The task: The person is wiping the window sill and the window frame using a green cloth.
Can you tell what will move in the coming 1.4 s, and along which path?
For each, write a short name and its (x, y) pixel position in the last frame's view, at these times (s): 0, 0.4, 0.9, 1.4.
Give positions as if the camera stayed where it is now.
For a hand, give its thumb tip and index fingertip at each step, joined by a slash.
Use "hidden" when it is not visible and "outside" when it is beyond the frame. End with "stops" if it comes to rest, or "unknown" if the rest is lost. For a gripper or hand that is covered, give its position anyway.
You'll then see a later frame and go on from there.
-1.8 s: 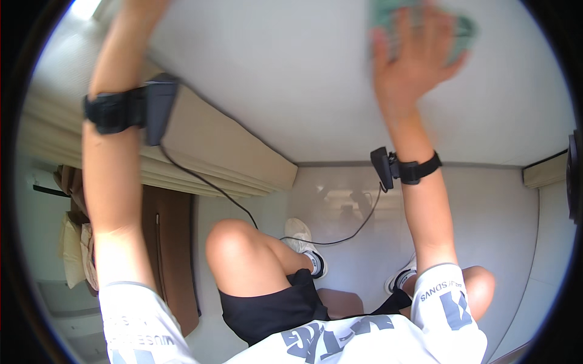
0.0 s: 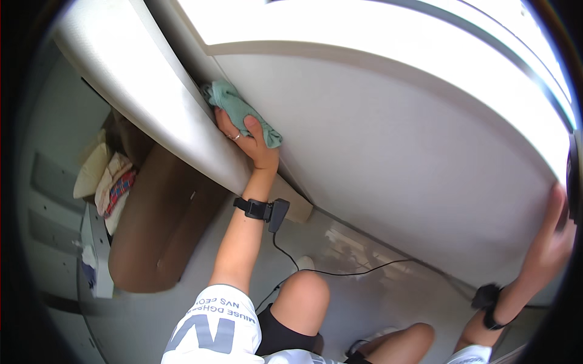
green cloth: (241, 111) (273, 142) (106, 162) hidden
beige pleated curtain: (155, 91) (155, 91) (155, 91) outside
left hand: (256, 117)/(229, 104) (275, 135)/(263, 140) (92, 161)/(109, 147) (79, 49)/(80, 35)

